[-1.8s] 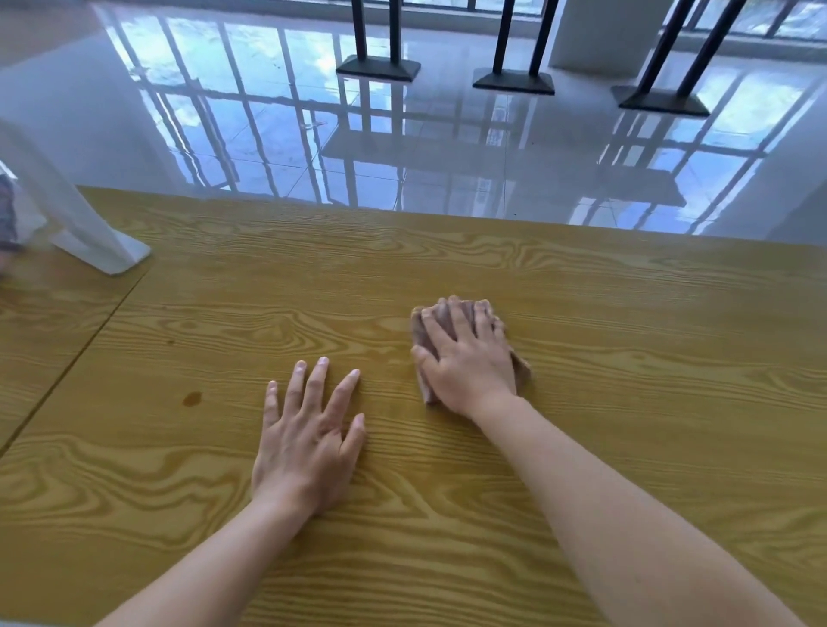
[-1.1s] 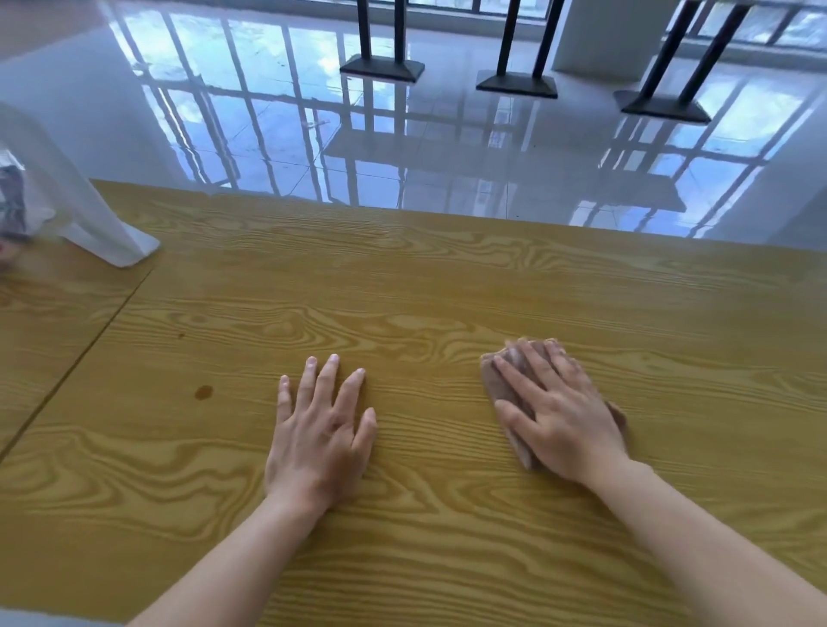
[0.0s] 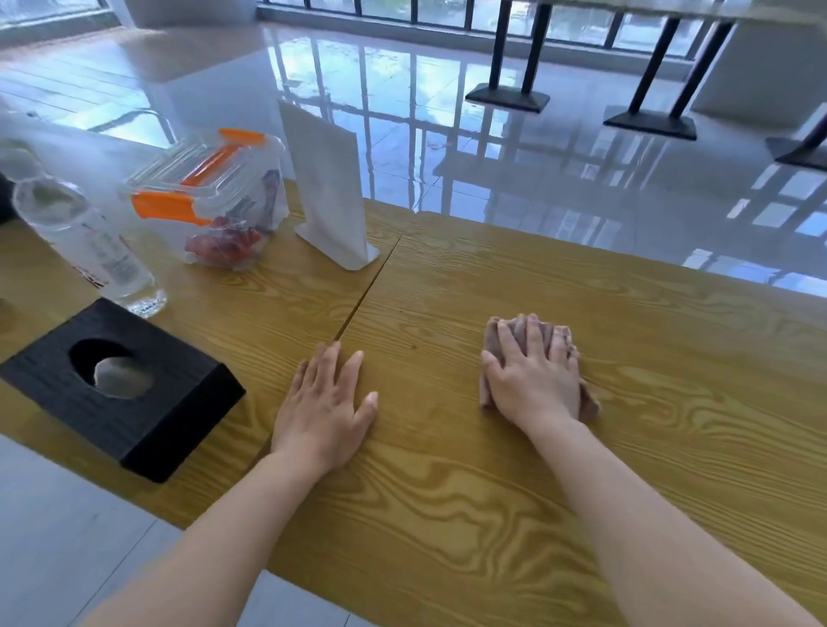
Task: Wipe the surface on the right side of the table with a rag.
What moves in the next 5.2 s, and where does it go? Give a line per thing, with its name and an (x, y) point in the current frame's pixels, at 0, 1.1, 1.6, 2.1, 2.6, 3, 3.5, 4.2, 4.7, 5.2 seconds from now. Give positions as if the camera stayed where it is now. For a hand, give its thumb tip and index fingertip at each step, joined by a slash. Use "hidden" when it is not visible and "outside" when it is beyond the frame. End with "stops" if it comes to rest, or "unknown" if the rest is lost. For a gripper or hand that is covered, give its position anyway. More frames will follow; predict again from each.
brown rag: (532, 367) (391, 309) (469, 307) (561, 393) (590, 326) (625, 358) (487, 347) (423, 345) (325, 323) (307, 313)
left hand: (374, 385)/(354, 343) (377, 386)/(357, 343) (424, 344)/(393, 309) (460, 345)/(440, 303) (466, 346)/(444, 307) (459, 337)/(442, 313) (444, 348)/(433, 314) (403, 365)/(395, 343) (300, 340)/(282, 294) (281, 321)/(265, 283)
right hand: (489, 346)/(505, 316) (355, 313)/(347, 288) (439, 304)/(432, 275) (532, 402)/(517, 359) (557, 314)/(560, 285) (589, 346)/(589, 310) (506, 347)/(513, 313) (447, 354)/(436, 312) (342, 323)/(335, 296) (326, 314)/(317, 291)

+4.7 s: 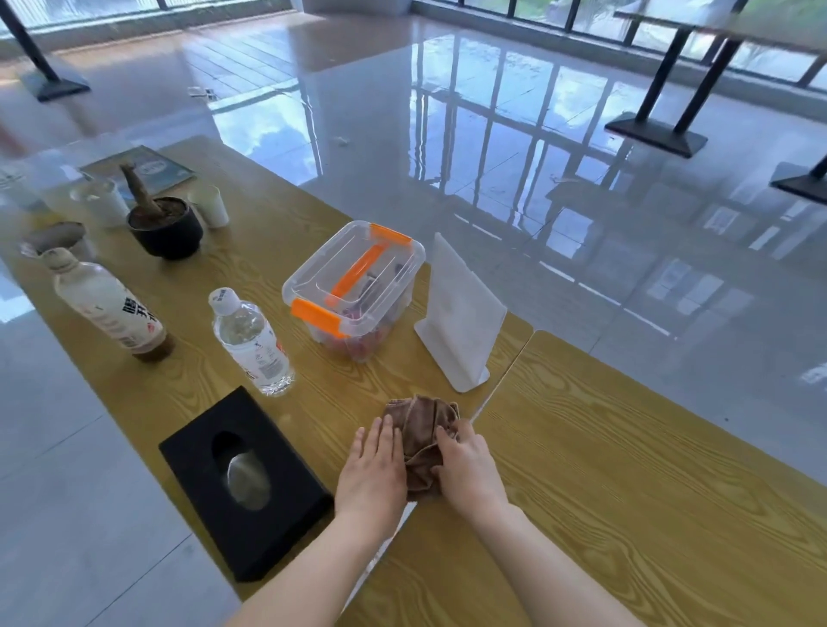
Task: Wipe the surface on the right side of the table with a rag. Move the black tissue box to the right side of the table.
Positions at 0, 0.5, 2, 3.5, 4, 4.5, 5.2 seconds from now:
brown rag: (421, 442) (407, 421) stops
black tissue box: (246, 481) (246, 481) (256, 474) (580, 594) outside outside outside
left hand: (398, 466)/(392, 416) (384, 437)/(378, 393) (240, 474)/(184, 479) (581, 594)/(554, 520) outside outside outside
right hand: (440, 461)/(438, 425) (426, 441)/(422, 411) (270, 483)/(287, 465) outside outside outside outside

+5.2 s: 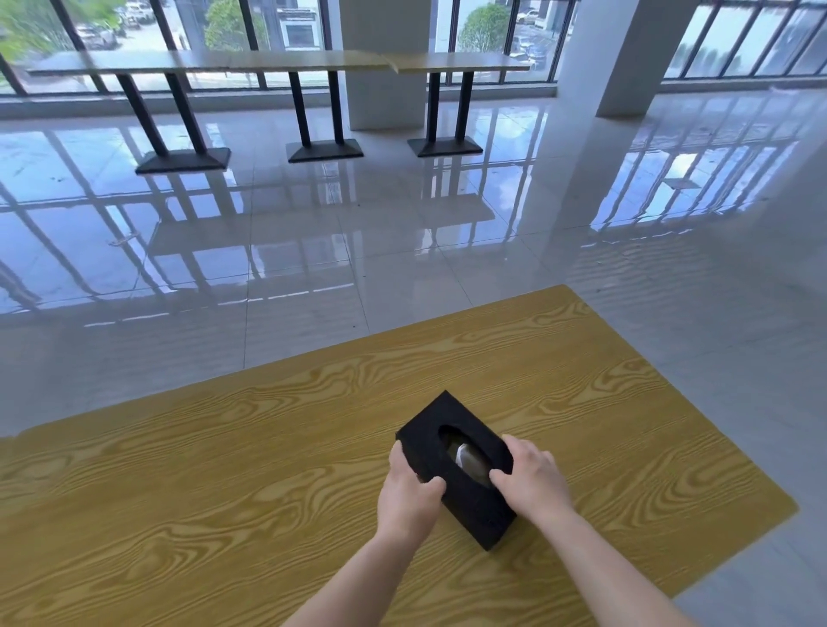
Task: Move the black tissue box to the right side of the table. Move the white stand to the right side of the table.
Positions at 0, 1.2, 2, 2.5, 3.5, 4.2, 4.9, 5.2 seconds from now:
white sign stand: outside outside outside outside outside outside (42, 461) (188, 417)
left hand: (437, 478)/(399, 437) (177, 524)/(130, 471) outside outside outside outside outside outside
right hand: (492, 465)/(503, 432) (219, 488)/(230, 434) outside outside outside outside (26, 445)/(30, 459) (197, 398)/(205, 409)

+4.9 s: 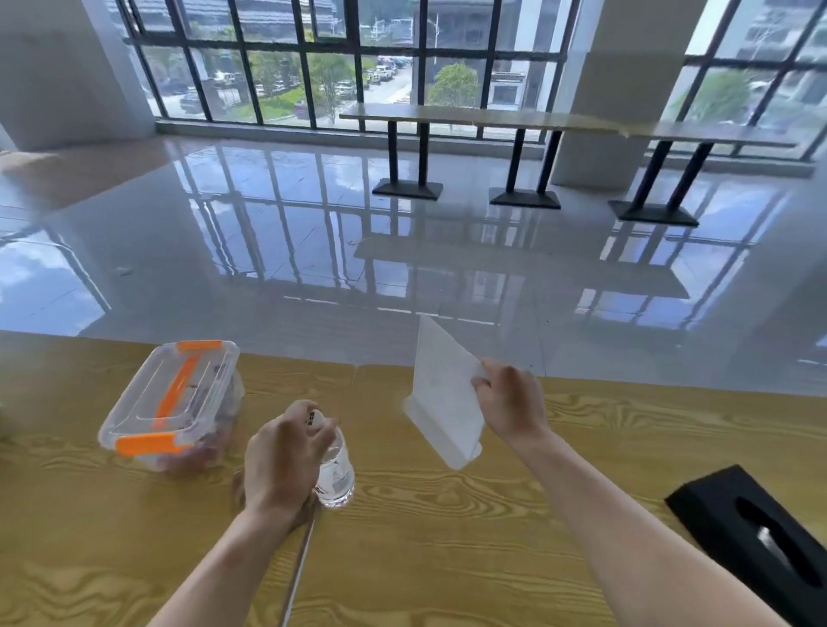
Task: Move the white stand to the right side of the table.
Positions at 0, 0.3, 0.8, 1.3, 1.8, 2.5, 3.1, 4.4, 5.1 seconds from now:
white sign stand: (446, 390) (542, 398) (697, 413) outside outside outside outside outside outside
clear water bottle: (331, 463) (442, 466) (601, 479) (691, 513) (737, 531) (775, 557) (762, 534) stops
left hand: (332, 419)/(319, 413) (450, 417)/(436, 409) (615, 431)/(602, 423) (719, 464)/(703, 454) (767, 488)/(749, 476) (797, 517)/(784, 513) outside outside/(799, 441) outside/(792, 443)
right hand: (485, 377)/(493, 387) (602, 387)/(612, 397) (804, 416)/(804, 424) outside outside outside outside outside outside

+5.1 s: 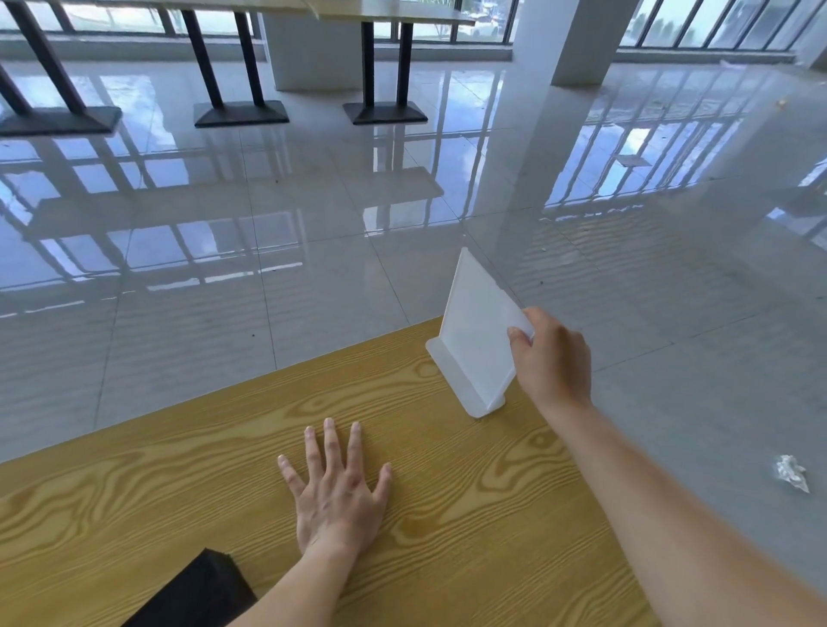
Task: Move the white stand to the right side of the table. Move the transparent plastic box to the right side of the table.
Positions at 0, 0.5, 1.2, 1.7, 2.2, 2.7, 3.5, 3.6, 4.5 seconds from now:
left hand: (387, 462)/(351, 420) (389, 461)/(353, 418) (388, 458)/(352, 417) (336, 489)/(301, 416) outside unknown
right hand: (517, 327)/(522, 330) (516, 322)/(522, 318) (528, 337)/(549, 310) (439, 419)/(450, 372) (93, 535)/(116, 443) unknown

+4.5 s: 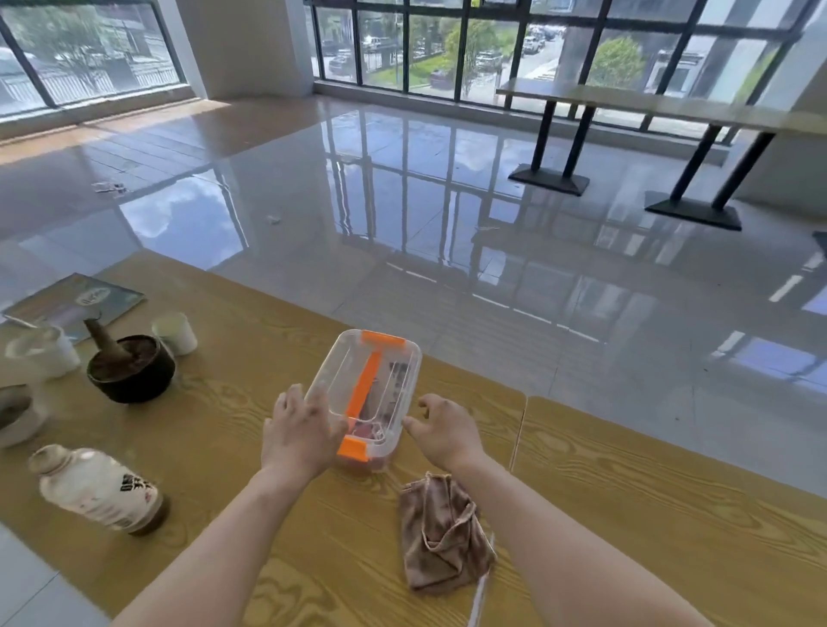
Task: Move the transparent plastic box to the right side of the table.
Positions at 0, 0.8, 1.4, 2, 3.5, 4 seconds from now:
transparent plastic box with orange handle: (364, 394) (377, 386) (513, 436) outside outside outside
left hand: (345, 416)/(320, 383) (348, 391)/(332, 353) (480, 436)/(478, 386) outside/(724, 575) outside outside
right hand: (405, 415)/(420, 404) (405, 396)/(411, 404) (548, 469)/(554, 476) outside outside outside

